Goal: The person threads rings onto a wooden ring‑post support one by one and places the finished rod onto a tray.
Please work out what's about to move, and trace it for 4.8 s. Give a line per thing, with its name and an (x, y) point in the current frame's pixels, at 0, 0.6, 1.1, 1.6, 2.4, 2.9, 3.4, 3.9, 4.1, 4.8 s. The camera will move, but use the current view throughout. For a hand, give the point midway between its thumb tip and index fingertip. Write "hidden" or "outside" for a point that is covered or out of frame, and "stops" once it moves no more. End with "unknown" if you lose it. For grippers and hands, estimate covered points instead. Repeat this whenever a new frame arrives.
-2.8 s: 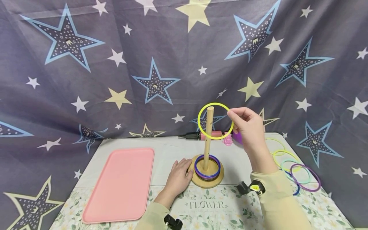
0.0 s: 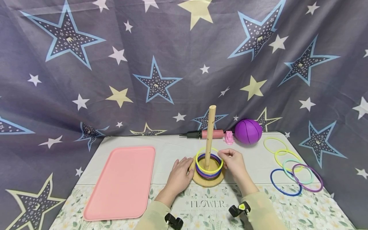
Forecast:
right hand: (214, 152) (214, 157) (213, 157) (214, 157) (221, 153) (236, 146) (255, 147) (275, 153) (283, 157) (288, 169)

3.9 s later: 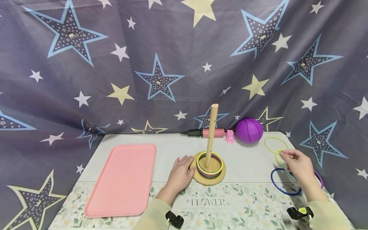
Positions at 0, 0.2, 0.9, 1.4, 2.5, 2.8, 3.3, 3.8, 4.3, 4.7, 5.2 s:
purple plastic ring: (309, 176) (309, 176) (309, 176) (307, 177) (304, 175) (302, 170) (297, 163) (289, 154) (277, 144) (267, 136) (257, 125)
right hand: (276, 153) (284, 157) (289, 168) (286, 171) (286, 172) (289, 166) (294, 156) (292, 148) (285, 141) (276, 133) (268, 124)

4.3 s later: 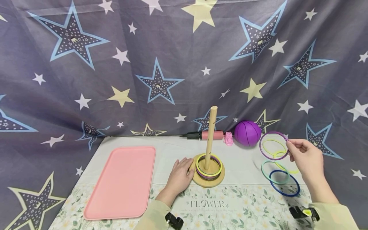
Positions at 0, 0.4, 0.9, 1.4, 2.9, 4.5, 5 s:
purple plastic ring: (274, 146) (265, 137) (255, 127) (249, 118) (217, 119) (213, 144) (211, 152)
right hand: (282, 143) (274, 134) (266, 125) (261, 118) (228, 118) (221, 142) (220, 150)

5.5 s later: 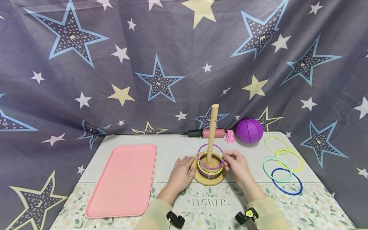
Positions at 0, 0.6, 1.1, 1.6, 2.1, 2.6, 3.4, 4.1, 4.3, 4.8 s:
right hand: (219, 153) (218, 157) (218, 158) (218, 159) (215, 157) (215, 157) (221, 155) (248, 156) (259, 157) (271, 160)

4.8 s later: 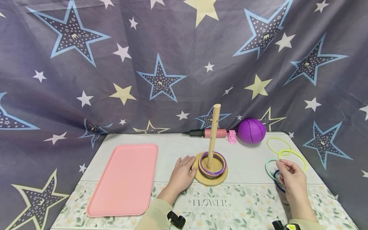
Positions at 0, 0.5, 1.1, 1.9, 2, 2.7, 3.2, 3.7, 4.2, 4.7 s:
mint green plastic ring: (279, 171) (279, 171) (279, 171) (279, 171) (279, 171) (281, 173) (284, 177) (284, 175) (284, 166) (282, 156)
right hand: (273, 161) (285, 165) (299, 171) (293, 173) (293, 174) (292, 176) (295, 175) (296, 171) (292, 164) (289, 154)

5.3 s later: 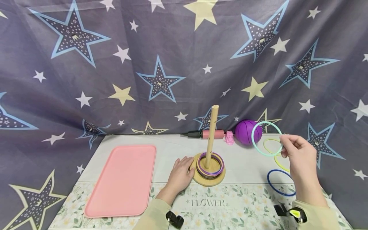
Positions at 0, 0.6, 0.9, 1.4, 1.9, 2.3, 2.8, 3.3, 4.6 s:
mint green plastic ring: (267, 139) (251, 126) (243, 121) (228, 116) (220, 118) (217, 121) (214, 128) (213, 137) (213, 161)
right hand: (275, 136) (259, 123) (251, 118) (238, 112) (229, 114) (226, 117) (224, 124) (222, 133) (220, 155)

